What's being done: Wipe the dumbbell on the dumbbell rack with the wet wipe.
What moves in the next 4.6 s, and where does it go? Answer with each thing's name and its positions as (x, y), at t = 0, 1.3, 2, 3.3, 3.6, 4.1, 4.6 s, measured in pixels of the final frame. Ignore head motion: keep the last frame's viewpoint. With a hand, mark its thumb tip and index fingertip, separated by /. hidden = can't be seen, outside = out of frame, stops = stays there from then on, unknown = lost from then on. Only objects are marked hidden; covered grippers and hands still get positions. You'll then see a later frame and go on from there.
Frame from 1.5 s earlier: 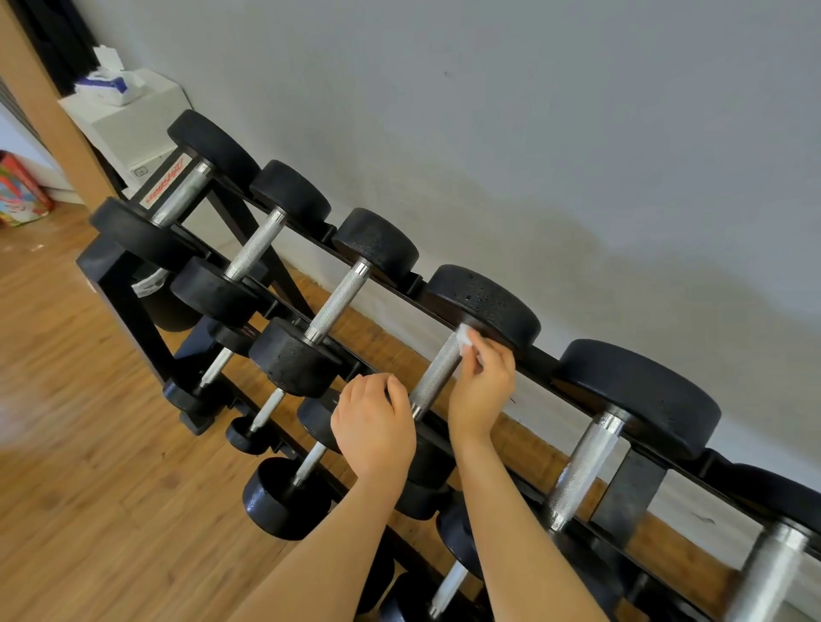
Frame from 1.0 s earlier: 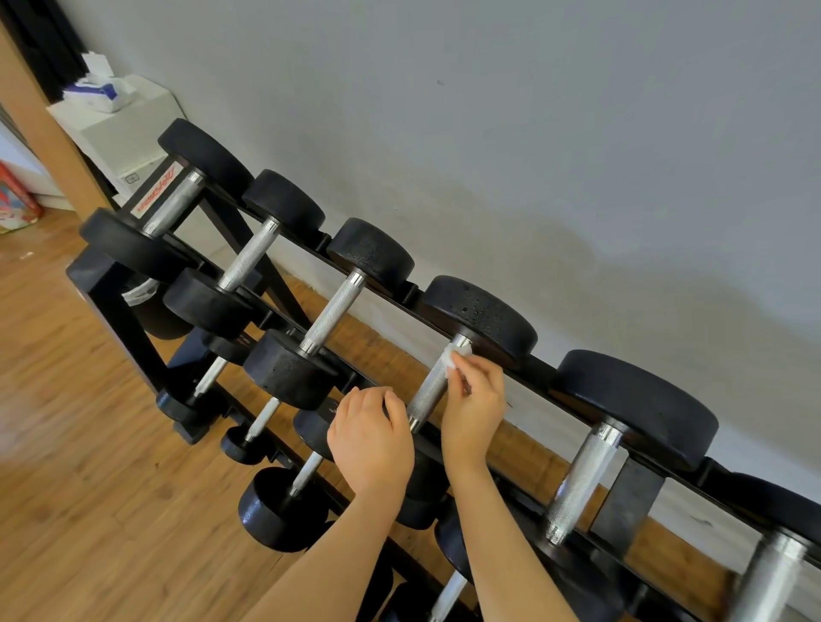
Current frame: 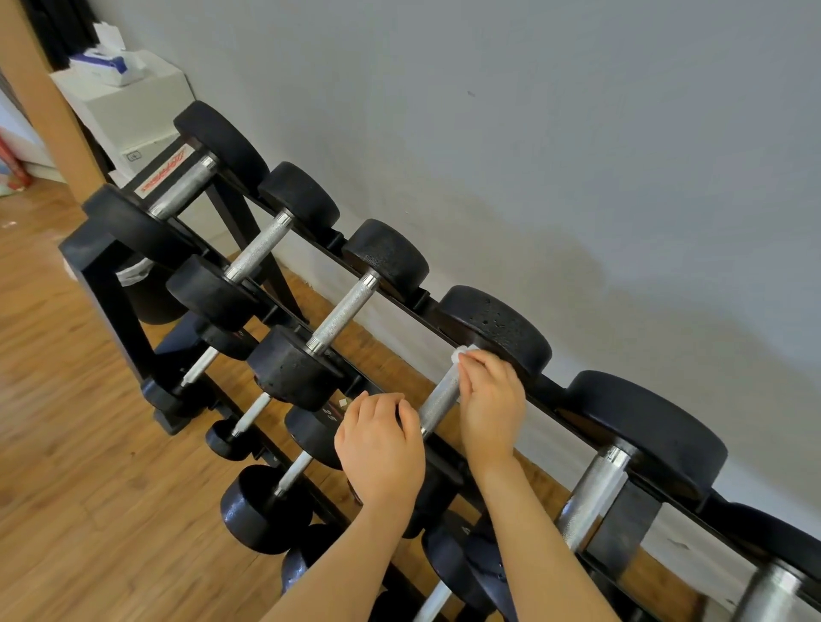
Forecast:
small white wet wipe: (459, 354) (466, 350) (455, 364) (436, 396) (437, 388) (421, 400) (444, 381)
left hand: (397, 404)/(404, 404) (402, 402)/(408, 402) (399, 402)/(407, 401) (400, 411)/(391, 395) (401, 422)/(375, 401) stops
right hand: (457, 377)/(463, 358) (457, 376)/(462, 358) (455, 388)/(457, 358) (427, 407)/(429, 388) (432, 399)/(436, 391) (417, 403)/(429, 410) (444, 394)/(441, 378)

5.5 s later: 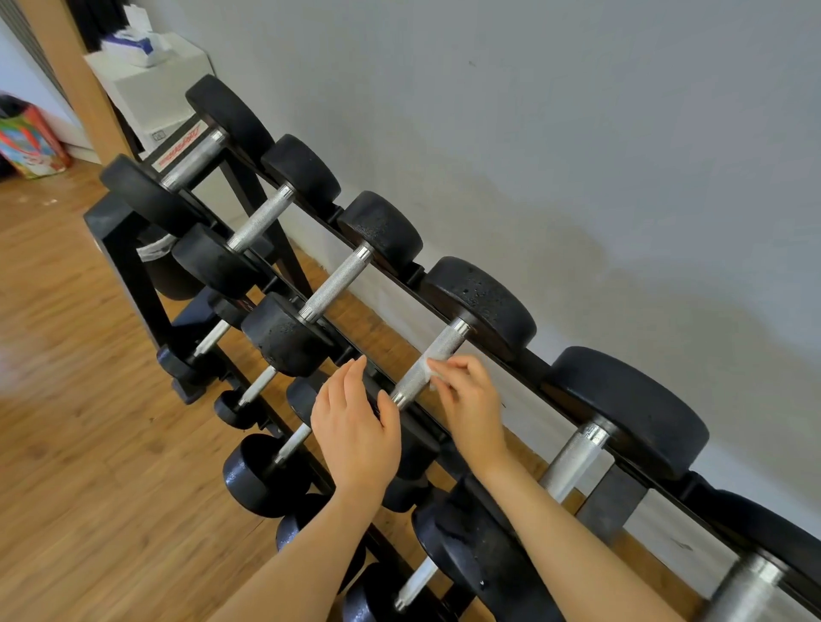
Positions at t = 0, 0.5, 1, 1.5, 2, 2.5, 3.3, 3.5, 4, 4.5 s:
small white wet wipe: (427, 368) (420, 380) (432, 375) (429, 373) (403, 396) (395, 385) (399, 384) (393, 389) (495, 320) (482, 280)
left hand: (379, 389)/(361, 359) (379, 389)/(361, 361) (379, 390)/(364, 361) (381, 389)/(365, 363) (379, 388)/(361, 364) (383, 399)/(352, 366) (383, 399)/(355, 368) (382, 399)/(354, 369) (390, 361)/(386, 362) (389, 368)/(391, 372)
right hand: (431, 379)/(423, 362) (428, 389)/(424, 371) (435, 383)/(432, 364) (433, 384)/(429, 363) (409, 407)/(404, 389) (398, 388)/(394, 376) (401, 389)/(400, 376) (396, 394)/(394, 386) (501, 326)/(503, 309) (481, 284)/(480, 276)

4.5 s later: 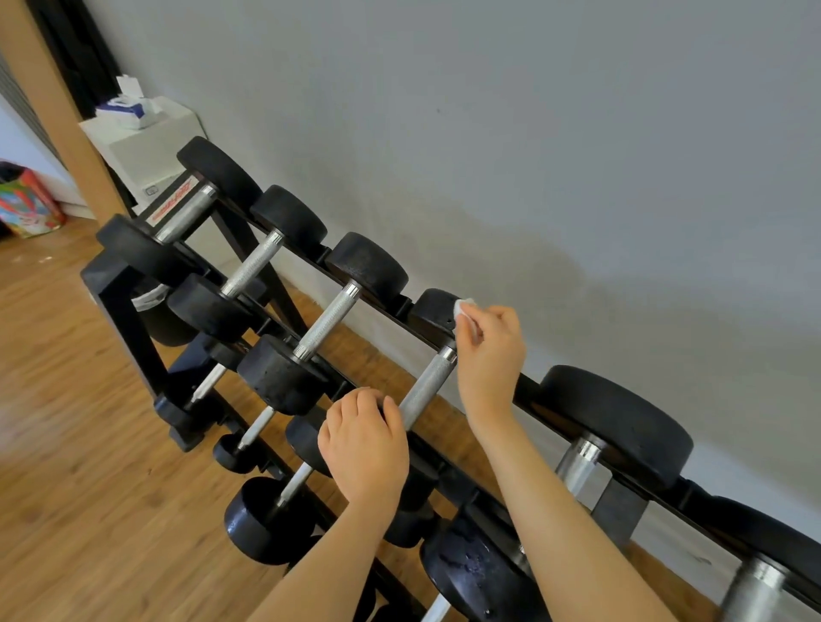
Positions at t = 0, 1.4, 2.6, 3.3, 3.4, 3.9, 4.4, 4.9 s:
small white wet wipe: (463, 309) (481, 363) (606, 507) (589, 456) (580, 459) (586, 469) (585, 466) (587, 459)
left hand: (382, 399)/(385, 403) (383, 398)/(384, 401) (525, 508)/(515, 493) (517, 508)/(525, 522) (516, 508)/(520, 517) stops
right hand: (462, 312)/(461, 305) (480, 365)/(477, 346) (603, 524)/(601, 504) (588, 471)/(586, 451) (581, 473)/(578, 455) (586, 484)/(585, 464) (586, 478)/(585, 459) (584, 476)/(582, 455)

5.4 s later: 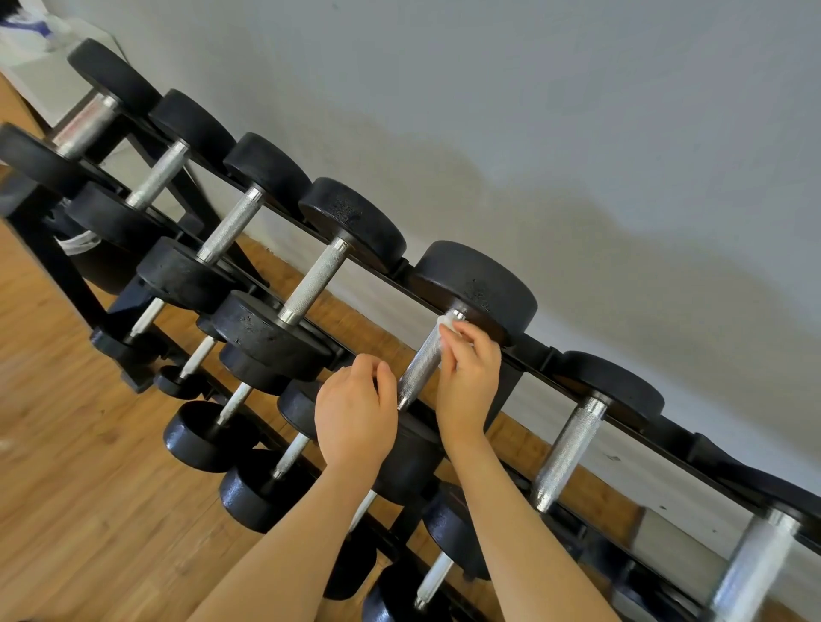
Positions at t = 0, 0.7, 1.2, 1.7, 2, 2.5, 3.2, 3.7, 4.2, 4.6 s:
small white wet wipe: (445, 323) (442, 315) (437, 321) (429, 333) (428, 336) (424, 342) (410, 361) (436, 348) (434, 354) (433, 364)
right hand: (441, 337)/(441, 321) (444, 350)/(446, 316) (440, 357)/(439, 324) (435, 348)/(430, 324) (435, 348)/(430, 324) (429, 357)/(423, 336) (413, 366)/(409, 348) (415, 367)/(413, 340) (436, 363)/(434, 350) (419, 373)/(427, 352)

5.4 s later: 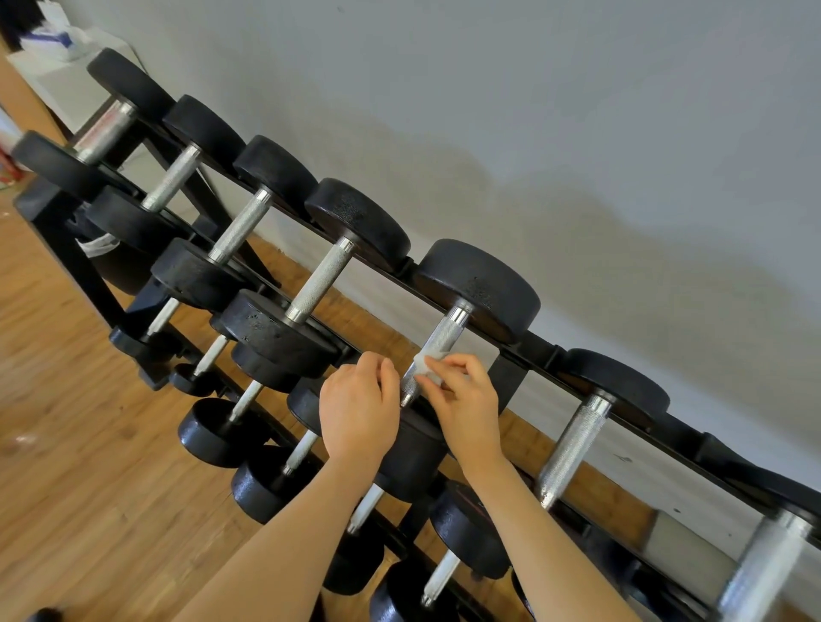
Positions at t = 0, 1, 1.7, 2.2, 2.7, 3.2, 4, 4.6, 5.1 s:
small white wet wipe: (426, 368) (432, 367) (429, 375) (429, 376) (432, 369) (422, 383) (413, 378) (401, 379) (395, 383)
left hand: (381, 357)/(390, 374) (381, 357)/(390, 372) (380, 358)/(389, 374) (376, 391)/(374, 379) (376, 395)/(371, 379) (376, 395)/(373, 382) (376, 394)/(372, 375) (375, 406)/(356, 373) (373, 405)/(358, 374)
right hand: (422, 376)/(426, 360) (433, 370)/(434, 354) (427, 384)/(429, 364) (428, 382)/(429, 363) (431, 373)/(429, 356) (420, 389)/(418, 372) (416, 380)/(410, 364) (402, 379)/(401, 372) (386, 379)/(384, 371)

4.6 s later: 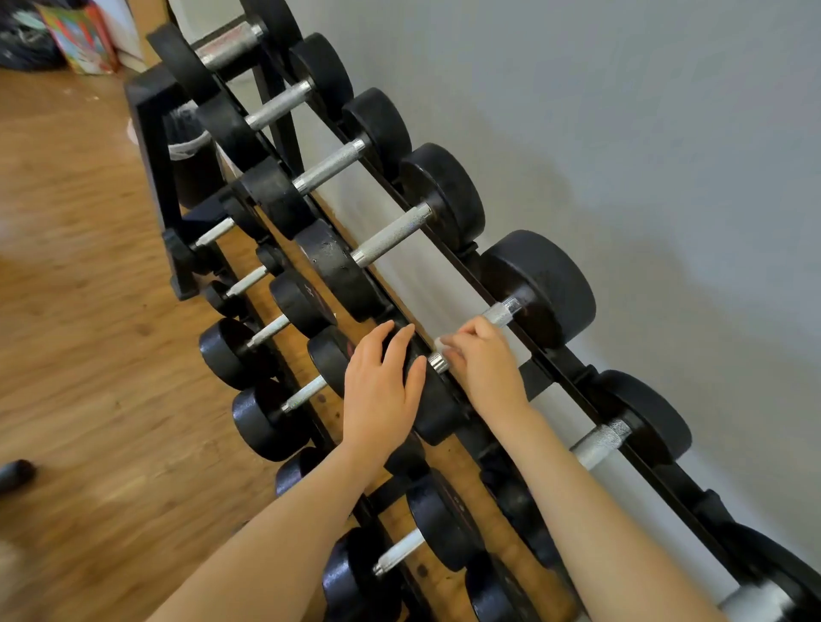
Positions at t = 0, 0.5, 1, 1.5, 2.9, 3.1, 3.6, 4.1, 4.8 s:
small white wet wipe: (443, 345) (435, 347) (433, 349) (454, 350) (594, 492) (579, 498) (619, 442) (616, 445) (599, 435)
left hand: (418, 357)/(406, 325) (417, 355)/(406, 326) (417, 355)/(408, 327) (417, 356)/(407, 329) (557, 478)/(549, 442) (563, 477)/(554, 450) (560, 476)/(552, 461) (560, 475)/(549, 459) (503, 421)/(501, 402)
right hand: (445, 345)/(444, 339) (429, 341)/(428, 334) (433, 353)/(429, 342) (455, 357)/(452, 344) (591, 496)/(592, 479) (579, 503)/(570, 484) (619, 453)/(619, 434) (612, 457)/(606, 435) (591, 452)/(594, 433)

